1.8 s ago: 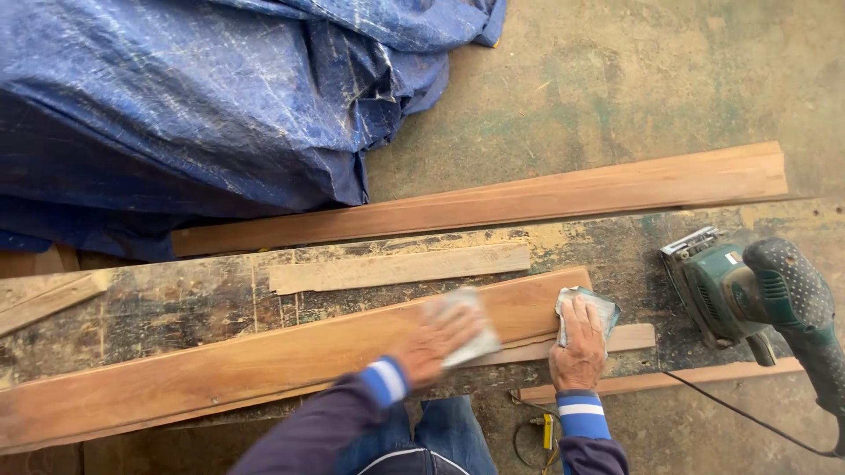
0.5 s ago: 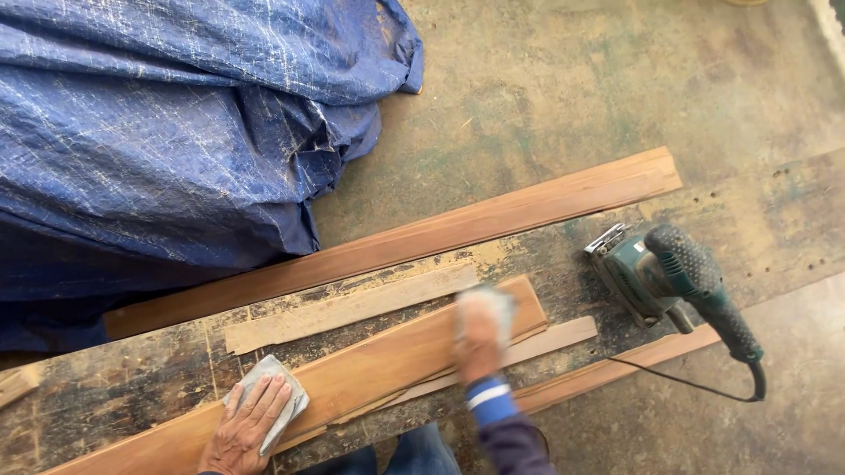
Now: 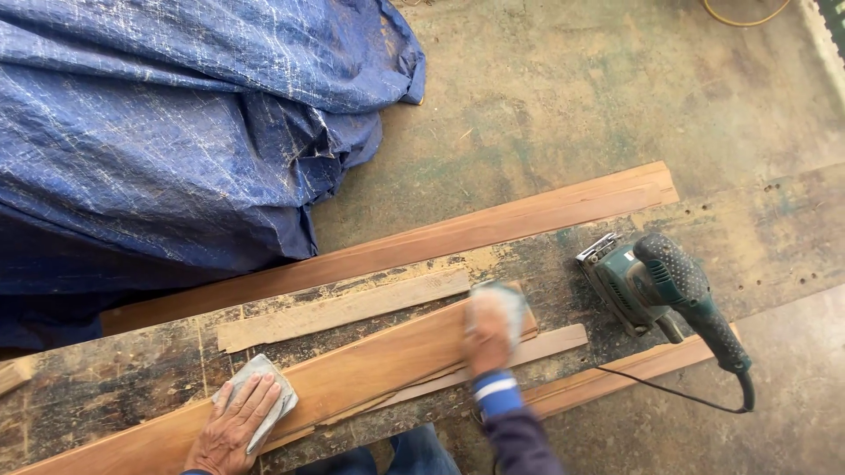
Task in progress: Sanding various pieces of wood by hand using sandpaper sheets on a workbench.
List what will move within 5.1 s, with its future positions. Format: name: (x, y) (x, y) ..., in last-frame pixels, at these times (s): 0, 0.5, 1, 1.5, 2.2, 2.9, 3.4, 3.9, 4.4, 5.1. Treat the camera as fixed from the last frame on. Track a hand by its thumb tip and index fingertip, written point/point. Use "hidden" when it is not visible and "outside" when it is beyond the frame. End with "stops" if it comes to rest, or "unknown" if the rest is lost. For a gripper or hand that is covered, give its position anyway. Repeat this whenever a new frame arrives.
folded gray sandpaper sheet: (257, 398) (379, 365) (477, 325) (490, 317) (547, 297) (519, 308) (468, 340) (235, 404) (247, 406) outside
folded green-edged sandpaper sheet: (496, 313) (560, 330) (578, 359) (597, 381) (604, 386) (589, 408) (603, 349) (392, 386) (353, 406) (407, 419)
left hand: (268, 424)/(274, 386) (386, 398)/(399, 354) (470, 354)/(499, 317) (480, 346)/(515, 310) (536, 325)/(570, 293) (513, 334)/(540, 302) (467, 369)/(482, 331) (270, 408)/(242, 379) (282, 412)/(252, 384) outside
right hand: (472, 314)/(480, 300) (542, 338)/(537, 320) (582, 369)/(585, 350) (601, 394)/(605, 376) (608, 396)/(609, 379) (598, 419)/(599, 402) (601, 362)/(601, 341) (396, 414)/(366, 388) (366, 435)/(325, 415) (429, 403)/(421, 390)

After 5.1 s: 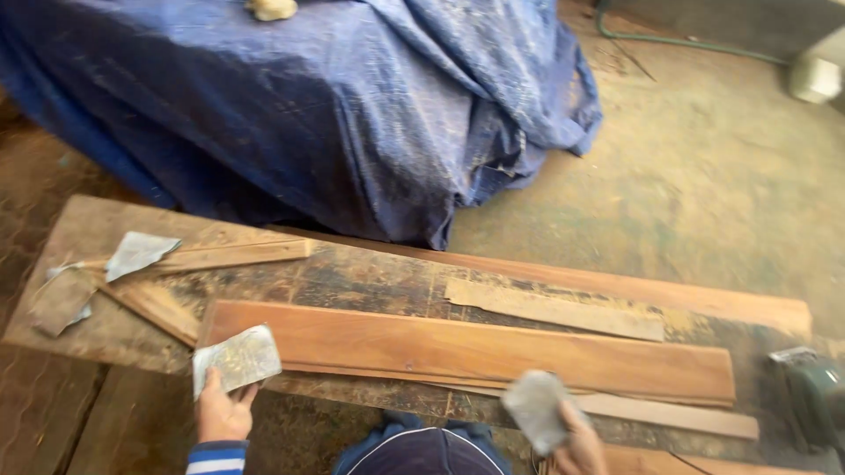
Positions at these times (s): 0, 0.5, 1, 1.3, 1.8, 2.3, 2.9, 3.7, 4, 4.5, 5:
wide reddish wooden plank: (456, 352) (456, 352) (480, 353) (500, 365) (475, 381) (465, 373) (429, 379) (454, 374) (462, 372) (419, 376) (419, 376)
folded gray sandpaper sheet: (238, 360) (238, 350) (249, 334) (224, 343) (205, 358) (202, 355) (268, 342) (421, 328) (418, 327) (398, 329) (368, 340)
folded green-edged sandpaper sheet: (541, 410) (554, 403) (551, 385) (549, 373) (388, 349) (450, 352) (518, 354) (750, 376) (555, 370) (558, 371) (633, 394)
left hand: (213, 371)/(226, 362) (211, 353)/(221, 346) (222, 330)/(225, 333) (198, 338)/(216, 353) (182, 369)/(203, 391) (184, 370)/(198, 392) (277, 359)/(259, 363) (430, 348)/(429, 322) (428, 347)/(426, 322) (418, 349)/(403, 322) (389, 358)/(371, 335)
right hand: (571, 402)/(558, 390) (583, 406)/(577, 403) unknown

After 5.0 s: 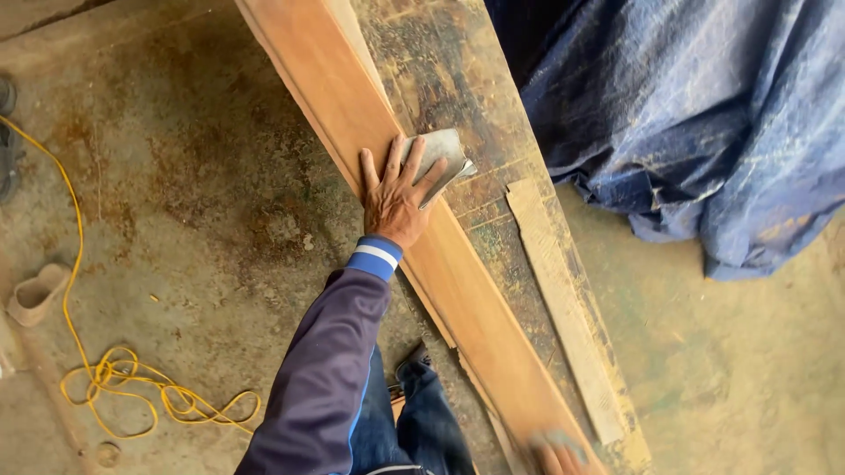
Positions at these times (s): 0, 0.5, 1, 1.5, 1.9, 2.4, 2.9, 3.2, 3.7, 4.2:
folded green-edged sandpaper sheet: (557, 449) (480, 292) (486, 312) (551, 445) (468, 261) (509, 300) outside (495, 343) (563, 424) outside
left hand: (431, 196)/(445, 160) (432, 207)/(443, 168) (430, 203)/(442, 164) (430, 208)/(442, 170) (426, 202)/(440, 166) (429, 198)/(444, 160) (451, 191)/(456, 159) (453, 190)/(454, 160) (455, 187)/(454, 160) (454, 182)/(453, 155)
right hand: (503, 415)/(506, 390) (468, 320)/(468, 300) (478, 328)/(477, 305) (536, 433)/(538, 425) (458, 286)/(462, 271) (490, 314)/(504, 294) outside (483, 361)/(497, 339) (558, 414)/(564, 408) outside

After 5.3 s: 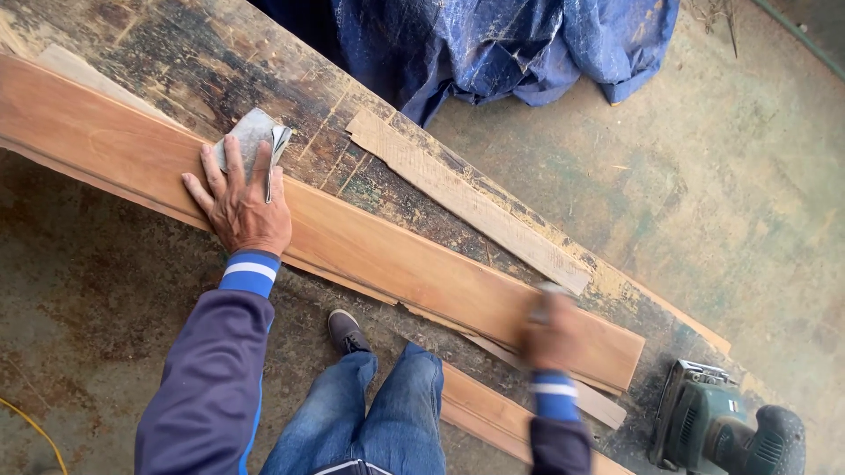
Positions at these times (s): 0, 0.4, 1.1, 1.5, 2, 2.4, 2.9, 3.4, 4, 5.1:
folded green-edged sandpaper sheet: (551, 302) (478, 306) (552, 363) (495, 344) (544, 368) (555, 369) (544, 362) (641, 398) (586, 346) (497, 315)
left hand: (278, 169)/(268, 144) (277, 169)/(265, 145) (272, 172)/(257, 145) (277, 177)/(265, 151) (272, 184)/(265, 164) (270, 187)/(264, 168) (265, 190)/(260, 168) (276, 172)/(267, 150) (276, 170)/(262, 142) (275, 163)/(258, 132)
right hand: (539, 314)/(545, 298) (474, 307)/(474, 295) (548, 374)/(541, 353) (496, 361)/(489, 337) (541, 382)/(537, 361) (558, 381)/(550, 361) (545, 371)/(542, 350) (629, 418)/(633, 388) (563, 343)/(568, 331) (481, 322)/(479, 304)

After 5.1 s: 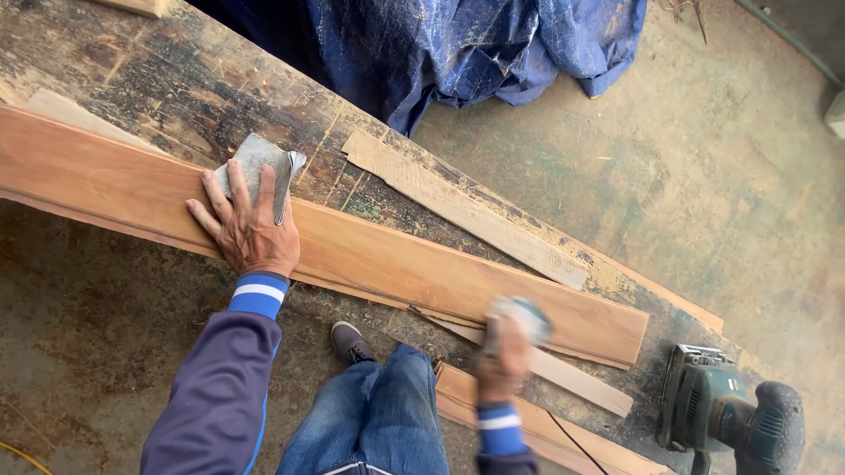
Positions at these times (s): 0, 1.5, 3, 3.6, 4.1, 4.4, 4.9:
folded gray sandpaper sheet: (261, 173) (255, 182) (249, 182) (252, 186) (252, 186) (249, 186) (245, 187)
folded green-edged sandpaper sheet: (518, 325) (626, 352) (549, 333) (624, 356) (567, 345) (625, 353) (633, 348)
left hand: (288, 197)/(269, 168) (281, 203)/(263, 182) (275, 205)/(262, 186) (277, 209)/(264, 192) (277, 210)/(262, 193) stops
right hand: (502, 333)/(499, 316) (601, 345)/(603, 335) (546, 352)/(540, 328) (601, 358)/(600, 345) (570, 353)/(572, 337) (603, 352)/(604, 338) (608, 343)/(607, 332)

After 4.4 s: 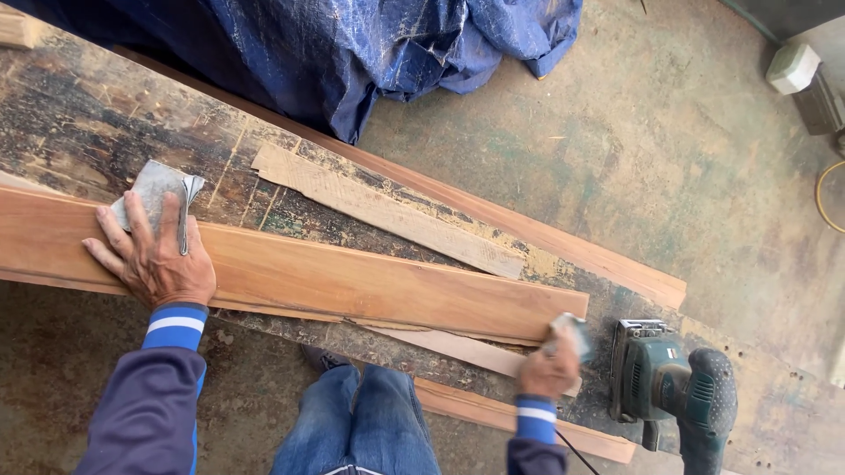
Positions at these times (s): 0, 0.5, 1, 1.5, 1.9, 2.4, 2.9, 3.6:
folded green-edged sandpaper sheet: (570, 338) (578, 332) (570, 319) (499, 323) (534, 311) (590, 308) (557, 301) (584, 313)
right hand: (549, 338)/(549, 324) (555, 330)/(553, 319) (550, 319)/(550, 306) (499, 330)/(495, 315) (531, 321)/(527, 301) (571, 309)/(569, 298) (538, 309)/(540, 298) (558, 309)/(564, 300)

